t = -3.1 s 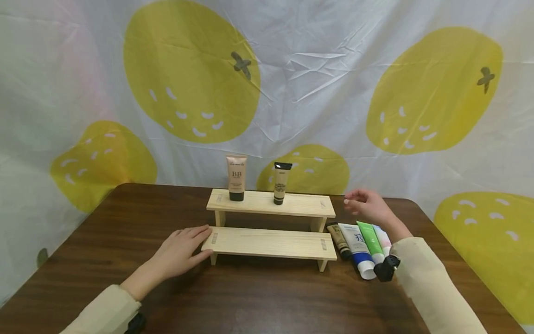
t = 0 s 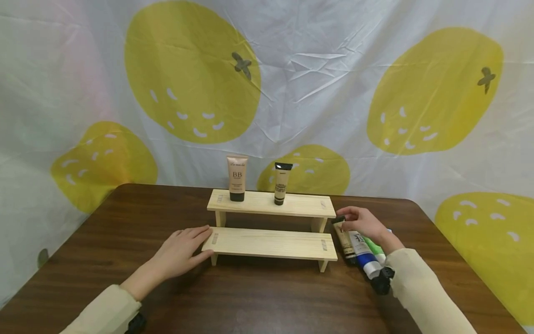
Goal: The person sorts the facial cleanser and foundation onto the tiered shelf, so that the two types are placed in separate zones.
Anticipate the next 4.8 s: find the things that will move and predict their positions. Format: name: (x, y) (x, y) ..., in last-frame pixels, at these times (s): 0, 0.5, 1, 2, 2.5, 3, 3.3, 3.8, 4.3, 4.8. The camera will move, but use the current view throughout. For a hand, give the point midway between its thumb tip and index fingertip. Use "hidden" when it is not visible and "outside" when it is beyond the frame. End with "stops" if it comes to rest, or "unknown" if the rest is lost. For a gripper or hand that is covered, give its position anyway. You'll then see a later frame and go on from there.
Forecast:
beige foundation tube with black cap: (344, 238) (349, 240) (351, 242) (360, 232) (364, 217) (359, 201) (354, 195) (344, 189) (331, 186) (319, 185)
right hand: (338, 216) (343, 218) (345, 222) (357, 209) (360, 195) (357, 180) (353, 174) (344, 168) (332, 167) (321, 166)

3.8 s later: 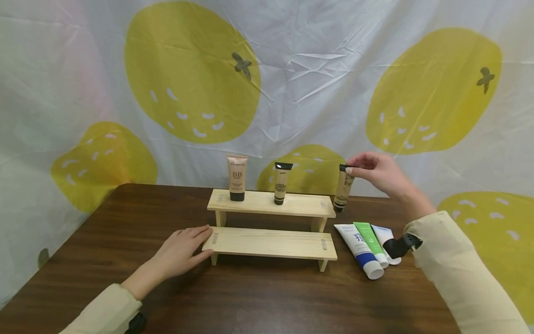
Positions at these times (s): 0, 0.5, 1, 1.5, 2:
beige foundation tube with black cap: (344, 188) (331, 186) (319, 185) (314, 183) hidden
right hand: (344, 168) (332, 166) (321, 166) (315, 164) unknown

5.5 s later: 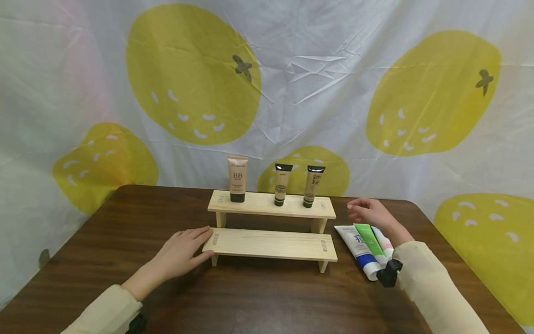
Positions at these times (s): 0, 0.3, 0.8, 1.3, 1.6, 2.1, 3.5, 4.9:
right hand: (347, 204) (349, 209) (353, 218) (351, 225) (350, 229) (347, 235) (338, 233) (358, 215)

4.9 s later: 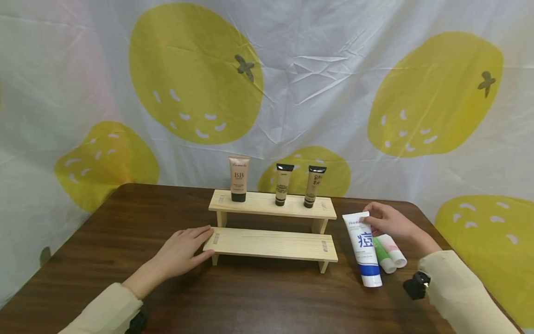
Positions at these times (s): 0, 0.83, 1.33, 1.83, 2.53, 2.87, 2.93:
white and blue cleanser tube: (364, 248) (364, 244) (362, 238) (357, 224) (331, 215) (316, 215) (313, 215)
right hand: (359, 216) (364, 214) (364, 208) (363, 195) (338, 188) (324, 189) (321, 189)

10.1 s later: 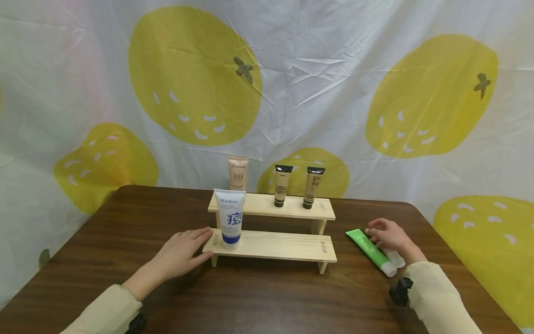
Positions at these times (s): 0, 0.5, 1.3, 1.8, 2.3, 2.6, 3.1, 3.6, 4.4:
green cleanser tube: (371, 251) (370, 254) (368, 254) (369, 256) (371, 257) (372, 256) (372, 253) (368, 247) (359, 241)
right hand: (365, 225) (357, 231) (349, 236) (347, 236) (349, 235) (353, 233) (357, 228) (358, 223) (358, 215)

